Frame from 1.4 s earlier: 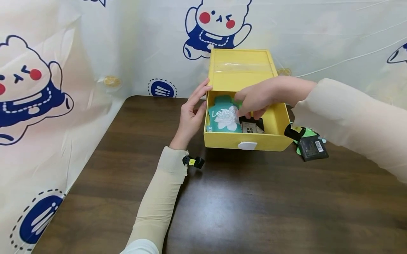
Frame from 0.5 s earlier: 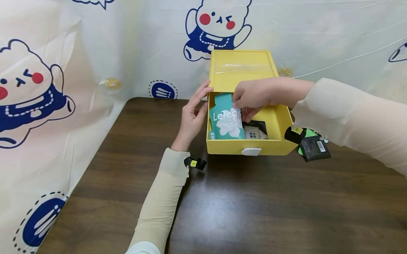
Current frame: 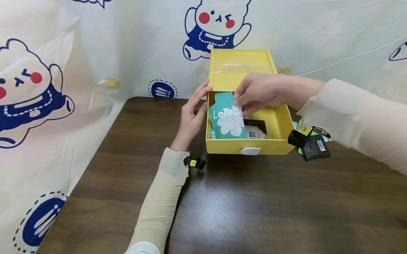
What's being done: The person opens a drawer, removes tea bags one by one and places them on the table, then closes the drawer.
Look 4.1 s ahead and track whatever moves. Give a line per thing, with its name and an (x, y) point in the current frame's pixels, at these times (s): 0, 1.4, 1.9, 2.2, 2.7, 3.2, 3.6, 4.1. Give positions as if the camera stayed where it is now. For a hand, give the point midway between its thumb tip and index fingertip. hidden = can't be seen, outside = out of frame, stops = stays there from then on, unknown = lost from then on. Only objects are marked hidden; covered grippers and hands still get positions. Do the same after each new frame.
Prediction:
teal LeTea pouch: (228, 117) (265, 85) (325, 72) (326, 92) (327, 122) (321, 130) (314, 136) (314, 136)
right hand: (227, 105) (271, 66) (333, 58) unknown

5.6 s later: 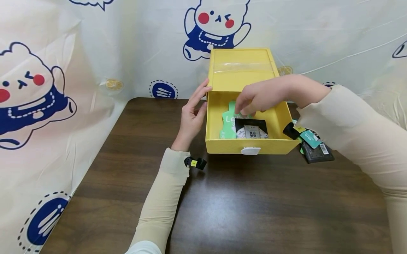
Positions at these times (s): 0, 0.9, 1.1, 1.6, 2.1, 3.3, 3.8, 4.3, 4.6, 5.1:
black and white tea sachet: (251, 129) (251, 129) (251, 128) (252, 127) (254, 124) (313, 97) (326, 124) (327, 137) (328, 144) (324, 151)
right hand: (234, 114) (235, 117) (236, 117) (235, 118) (239, 110) (305, 77) (324, 110) unknown

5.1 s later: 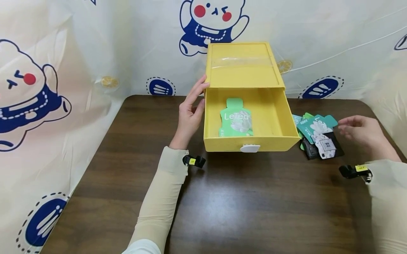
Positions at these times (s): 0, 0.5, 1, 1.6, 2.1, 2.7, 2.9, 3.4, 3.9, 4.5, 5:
light green LeTea pouch: (237, 120) (237, 120) (237, 120) (237, 120) (235, 125) (238, 126) (238, 126) (226, 123) (235, 97) (283, 71) (338, 85)
right hand: (335, 125) (306, 83) (236, 88) (213, 126) (221, 129) (224, 123) (226, 117) (220, 108) (228, 82) (284, 54) (348, 73)

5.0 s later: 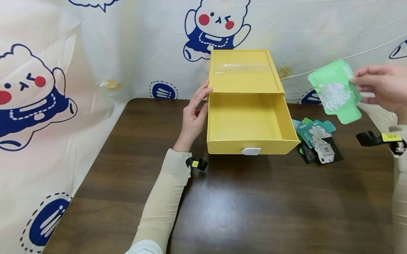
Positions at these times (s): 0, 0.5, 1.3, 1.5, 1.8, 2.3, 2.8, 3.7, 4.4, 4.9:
light green LeTea pouch: (335, 90) (341, 132) (337, 149) stops
yellow drawer with white handle: (251, 131) (251, 131) (251, 131) (251, 131) (251, 131) (251, 130) (250, 123) (246, 105) stops
right hand: (345, 80) (348, 129) (345, 136) (344, 125) (322, 124) (253, 154) (250, 136) (246, 105) (244, 121) (239, 123)

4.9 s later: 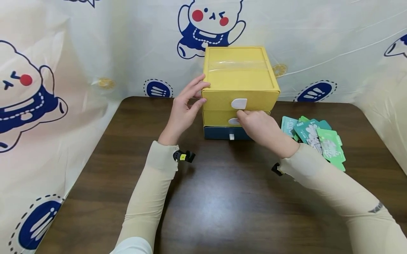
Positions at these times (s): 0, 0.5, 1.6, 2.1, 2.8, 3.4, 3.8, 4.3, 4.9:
yellow drawer with white handle: (233, 120) (234, 123) (237, 142) (239, 145) stops
black tea sachet with barcode: hidden hidden (225, 133) (225, 133) (225, 133) (225, 134) (223, 136) (225, 141) (229, 143)
right hand: (234, 122) (234, 127) (241, 158) (243, 164) (241, 143) (219, 121) (211, 131) (213, 136) (214, 139)

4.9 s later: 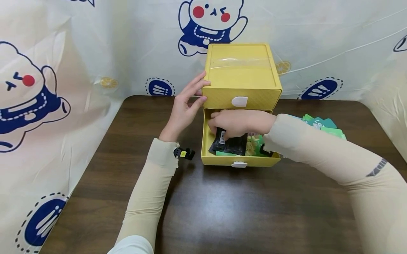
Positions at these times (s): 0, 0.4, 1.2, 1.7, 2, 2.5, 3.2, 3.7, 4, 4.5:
black tea sachet with barcode: (230, 142) (234, 138) (245, 128) (275, 111) (296, 111) (311, 124) (310, 132) (311, 135) (311, 135) hidden

